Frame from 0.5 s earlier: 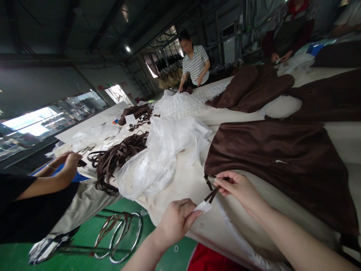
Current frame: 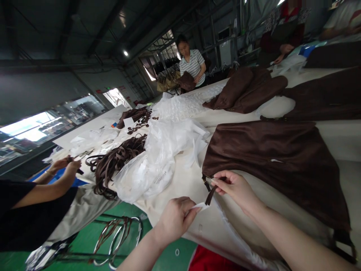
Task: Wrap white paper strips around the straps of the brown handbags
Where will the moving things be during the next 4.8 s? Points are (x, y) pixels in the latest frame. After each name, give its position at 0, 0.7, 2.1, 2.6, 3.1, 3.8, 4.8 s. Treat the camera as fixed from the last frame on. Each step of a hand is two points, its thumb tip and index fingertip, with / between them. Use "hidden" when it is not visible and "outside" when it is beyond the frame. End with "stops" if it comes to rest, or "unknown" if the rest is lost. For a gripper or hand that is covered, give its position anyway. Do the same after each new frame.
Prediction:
white paper strip: (199, 207) (198, 204) (198, 207) (200, 212) (189, 219) (187, 233) (188, 230)
left hand: (198, 208)/(193, 216) (196, 208)/(192, 214) (194, 210)/(192, 215) (200, 209)/(194, 221) (199, 195)/(194, 209) (202, 199)/(203, 213) (208, 197)/(204, 213)
right hand: (213, 180)/(214, 178) (213, 179)/(214, 177) (213, 180)/(215, 178) (211, 183)/(212, 181) (210, 190)/(199, 185) (220, 175)/(216, 175) (204, 175)/(207, 179)

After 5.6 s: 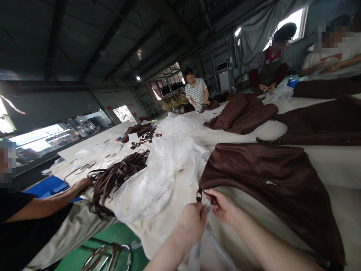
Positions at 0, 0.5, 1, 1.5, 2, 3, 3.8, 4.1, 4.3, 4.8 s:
brown handbag with wrapped strap: (268, 181) (264, 180) (267, 180) (268, 181) (278, 172) (281, 175) (281, 175) (281, 175) (281, 175) (280, 177)
white paper strip: (202, 239) (195, 241) (191, 237) (191, 241) (223, 226) (219, 222) (220, 223) (214, 223) (214, 225) (197, 222)
left hand: (206, 206)/(207, 217) (199, 203)/(205, 218) (201, 196)/(202, 207) (210, 203)/(209, 206) (214, 186)/(218, 195) (215, 180)/(213, 177) (217, 187)/(218, 199) (216, 182)/(217, 192) (219, 182)/(218, 191) (213, 186)/(213, 194)

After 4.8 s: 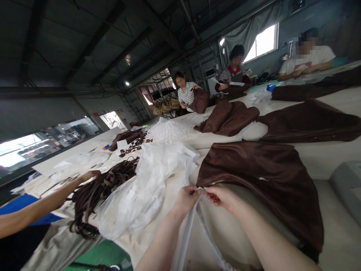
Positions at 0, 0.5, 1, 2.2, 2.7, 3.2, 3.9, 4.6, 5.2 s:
brown handbag with wrapped strap: (261, 175) (260, 175) (259, 177) (241, 171) (237, 168) (239, 172) (239, 171) (238, 172) (234, 172)
white paper strip: (187, 228) (200, 194) (197, 193) (187, 215) (184, 208) (181, 218) (182, 218) (180, 221) (179, 220)
left hand: (202, 190)/(203, 197) (197, 196)/(199, 198) (200, 202)/(202, 196) (202, 188)/(203, 191) (197, 180)/(199, 189) (201, 186)/(201, 194) (199, 190)/(203, 196) (198, 185)/(198, 195) (194, 183)/(196, 194)
right hand: (204, 188)/(204, 194) (203, 194)/(202, 198) (201, 188)/(203, 196) outside outside (351, 218)/(359, 217) (197, 186)/(201, 192) (196, 192)/(200, 195) (201, 183)/(198, 194)

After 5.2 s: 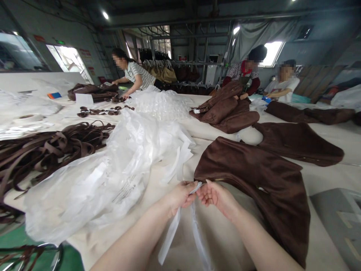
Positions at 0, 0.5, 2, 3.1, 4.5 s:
brown handbag with wrapped strap: (258, 181) (258, 183) (260, 184) (262, 187) (264, 186)
white paper strip: (174, 225) (174, 226) (203, 189) (177, 229) (179, 211)
left hand: (201, 180)/(198, 193) (200, 184)/(199, 196) (205, 195)/(201, 201) (203, 194)/(202, 198) (181, 177)/(177, 182)
right hand: (206, 181)/(199, 193) (201, 195)/(202, 199) (209, 181)/(207, 199) (201, 192)/(202, 201) (199, 195)/(205, 206)

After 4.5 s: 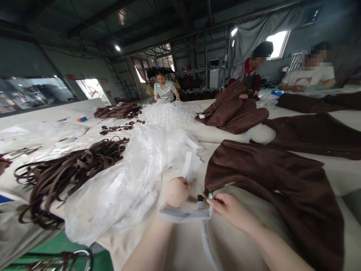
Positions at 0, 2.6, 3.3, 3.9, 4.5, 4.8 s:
brown handbag with wrapped strap: (274, 185) (231, 181) (228, 177) (237, 180) stops
white paper strip: (189, 215) hidden hidden outside stops
white paper strip: (187, 165) (177, 174) (206, 205) (216, 220) stops
left hand: (190, 182)/(186, 187) (181, 174)/(182, 175) (226, 181)/(221, 183) (244, 201)/(234, 202) (241, 198)/(234, 208) (243, 201)/(233, 209)
right hand: (207, 199)/(215, 210) (325, 266)/outside (250, 189)/(246, 191) (267, 186)/(267, 184) (269, 177)/(269, 177) (268, 178)/(269, 178)

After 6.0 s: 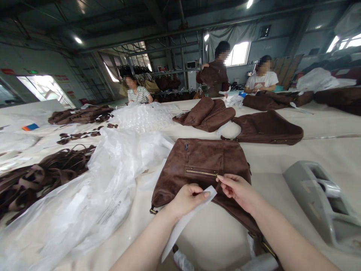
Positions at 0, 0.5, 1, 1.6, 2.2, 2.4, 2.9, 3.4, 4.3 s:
brown handbag with wrapped strap: (205, 174) (204, 174) (204, 175) (204, 175) (203, 175) (203, 175) (204, 175) (204, 175) (198, 174)
white paper strip: (184, 221) (200, 230) (201, 224) (205, 208) (204, 207) (204, 208) (201, 223) (203, 210) (194, 213)
left hand: (212, 194)/(203, 204) (213, 197)/(205, 208) (213, 189)/(208, 200) (219, 174)/(216, 183) (215, 174)/(216, 178) (214, 177)/(213, 180) (218, 184)/(219, 186) (220, 176)/(222, 186) (217, 180)/(216, 186)
right hand: (219, 177)/(218, 182) (217, 178)/(218, 172) (225, 179)/(218, 171) (226, 178)/(220, 166) (218, 175)/(219, 184) (217, 178)/(218, 184) (219, 177)/(220, 184) (218, 177)/(220, 183) (348, 198)/(343, 195)

